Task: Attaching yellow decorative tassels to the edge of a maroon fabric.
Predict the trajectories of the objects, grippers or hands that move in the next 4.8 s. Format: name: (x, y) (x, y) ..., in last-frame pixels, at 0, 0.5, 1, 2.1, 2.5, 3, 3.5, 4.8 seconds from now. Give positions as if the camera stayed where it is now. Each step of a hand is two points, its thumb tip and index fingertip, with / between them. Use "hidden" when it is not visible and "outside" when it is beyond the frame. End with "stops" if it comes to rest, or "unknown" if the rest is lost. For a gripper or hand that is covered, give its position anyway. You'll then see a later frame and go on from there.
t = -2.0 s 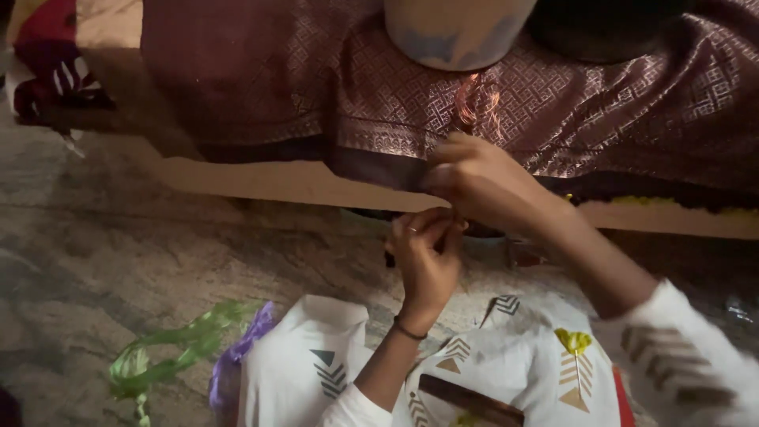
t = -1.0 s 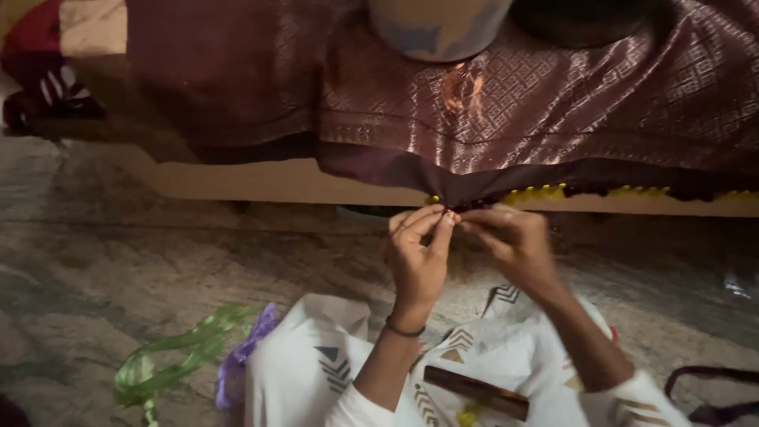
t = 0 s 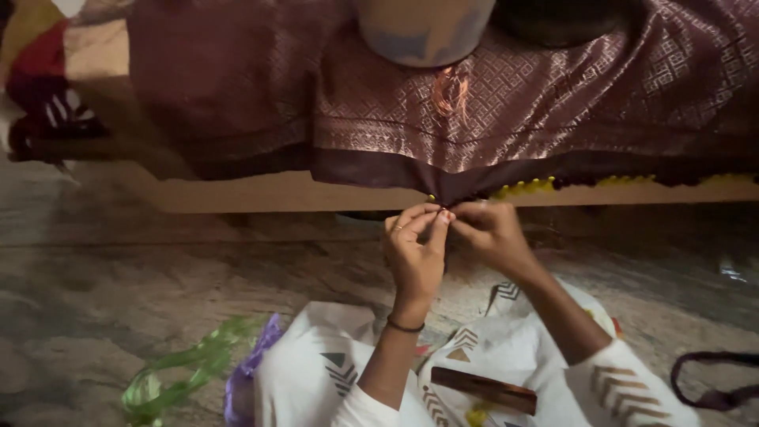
left hand: (442, 215)/(446, 214) (440, 214)/(437, 207) (439, 218)/(443, 216) (448, 207)/(444, 209) (458, 218)/(451, 204) (447, 202)/(450, 198) (450, 207)/(445, 201) (444, 197)/(446, 200)
right hand: (453, 221)/(451, 214) (431, 203)/(430, 190) (446, 225)/(444, 214) (465, 203)/(459, 201) (465, 196)/(463, 197) (461, 214)/(462, 216) (469, 210)/(465, 196) (463, 212)/(463, 208)

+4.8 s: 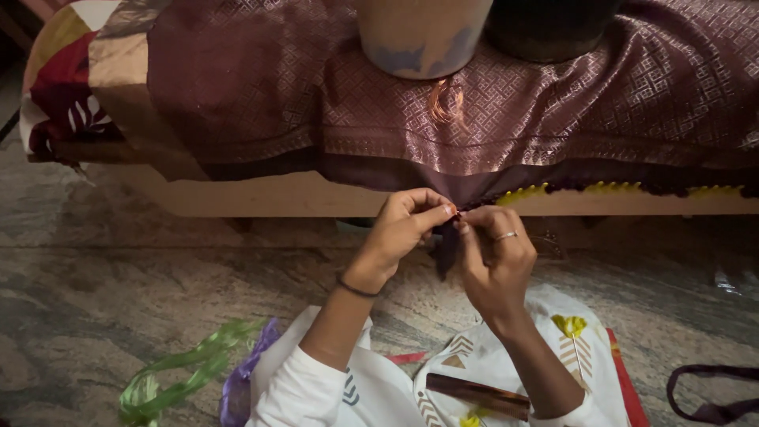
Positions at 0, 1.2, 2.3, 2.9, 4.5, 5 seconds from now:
large black-handled scissors: hidden hidden hidden hidden (535, 410) (513, 395)
dark maroon thread bundle: (446, 250) (448, 255) (452, 255) (464, 245) (453, 233) (449, 243)
left hand: (449, 207)/(451, 210) (450, 210)/(447, 207) (442, 203)/(437, 205) (454, 187)/(456, 211) (459, 219)/(430, 211) (457, 210)/(438, 212)
right hand: (467, 222)/(468, 218) (464, 213)/(470, 201) (479, 222)/(481, 222) (478, 192)/(478, 191) outside unknown

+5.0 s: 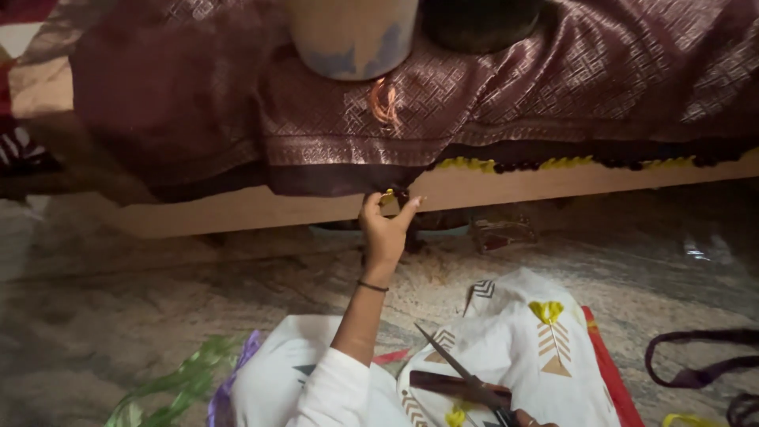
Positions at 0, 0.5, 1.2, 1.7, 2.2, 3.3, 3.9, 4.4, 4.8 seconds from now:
large black-handled scissors: (496, 377) (475, 364) (477, 294) (475, 292) (491, 291) (534, 235) (524, 226) stops
dark maroon thread bundle: (410, 231) (407, 231) (410, 237) (408, 235) (414, 222) (403, 252) (407, 282) (409, 253) (406, 271)
maroon brocade fabric with tassels: (377, 111) (386, 108) (383, 103) (383, 103) (394, 95) (375, 109) (383, 110) stops
left hand: (415, 198)/(397, 202) (396, 202)/(395, 204) (390, 211)/(395, 207) (393, 212)/(398, 208) (404, 198)/(396, 191) (409, 216)/(422, 217) (411, 219)/(424, 224) stops

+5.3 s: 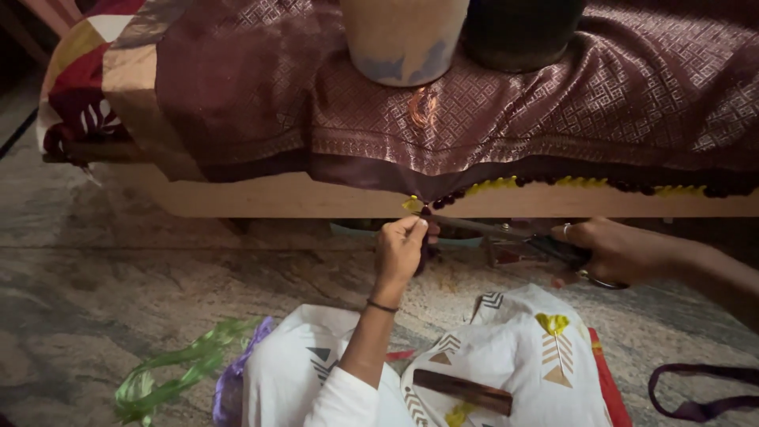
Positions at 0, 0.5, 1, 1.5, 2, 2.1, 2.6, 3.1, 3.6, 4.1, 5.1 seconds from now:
large black-handled scissors: (531, 240) (550, 324) hidden hidden hidden hidden hidden hidden hidden hidden hidden
dark maroon thread bundle: (422, 251) (418, 264) (414, 252) (422, 283) (496, 332) stops
maroon brocade fabric with tassels: (416, 116) (406, 105) (406, 105) (406, 105) (419, 124) (427, 105) (403, 97) (397, 109) (401, 107) (404, 101) (419, 94)
left hand: (423, 220)/(433, 228) (409, 227)/(421, 229) (409, 227)/(423, 228) (388, 248)/(394, 241) (409, 256)/(407, 253) (407, 245)/(405, 242) (407, 190)/(416, 195) (427, 196)/(432, 198) (432, 201)/(435, 200) (429, 195)/(432, 194) (394, 187)/(444, 181)
right hand: (550, 288)/(544, 250) (553, 355)/(545, 327) (497, 401)/(496, 367) (455, 349)/(461, 359) unknown

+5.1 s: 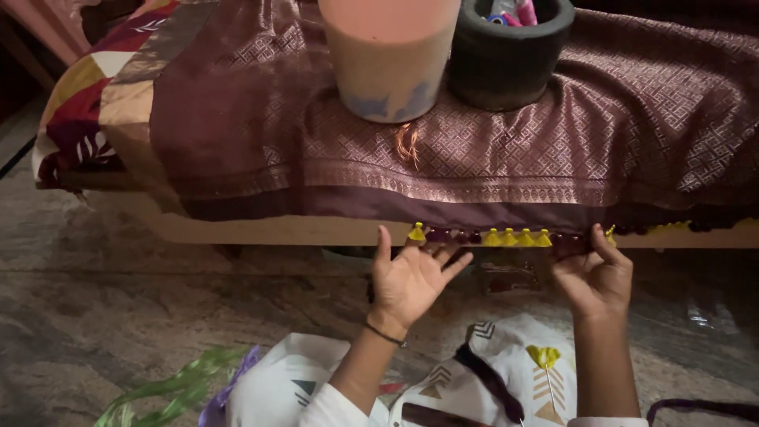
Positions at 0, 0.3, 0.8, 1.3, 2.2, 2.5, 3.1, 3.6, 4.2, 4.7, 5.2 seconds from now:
left hand: (382, 228)/(433, 223) (382, 230)/(433, 226) (453, 240)/(460, 234) (461, 238)/(460, 231) (450, 239)/(452, 237) (432, 233)/(459, 224) (433, 228)/(457, 221) (412, 213)/(427, 210) (437, 218)/(443, 219) (449, 233)/(443, 242) (455, 231)/(461, 227)
right hand: (598, 228)/(593, 220) (604, 227)/(599, 220) (608, 224)/(601, 219) (607, 223)/(605, 215) (517, 241)/(515, 229) (644, 226)/(618, 226) (698, 220)/(692, 222) (710, 210)/(702, 208) (686, 218)/(680, 216) stops

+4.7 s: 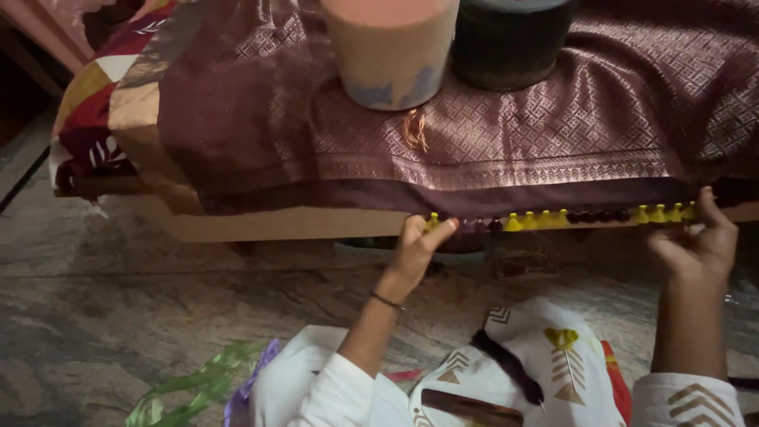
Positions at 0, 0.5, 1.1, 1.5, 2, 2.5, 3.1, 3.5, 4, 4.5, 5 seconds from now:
left hand: (453, 224)/(447, 234) (459, 223)/(465, 218) (460, 220)/(469, 214) (474, 221)/(470, 219) (416, 219)/(457, 210) (422, 219)/(462, 213) (463, 223)/(464, 214) (459, 223)/(461, 220) (473, 226)/(476, 223) (384, 222)/(401, 215) (418, 226)/(428, 231)
right hand: (707, 192)/(699, 185) (710, 192)/(702, 188) (711, 195)/(707, 190) (699, 198)/(691, 192) (692, 199)/(685, 193) (700, 199)/(693, 195) (495, 229)/(494, 218) (493, 225)/(488, 221) (497, 230)/(500, 222) (505, 246)/(505, 238) (471, 248)/(473, 241)

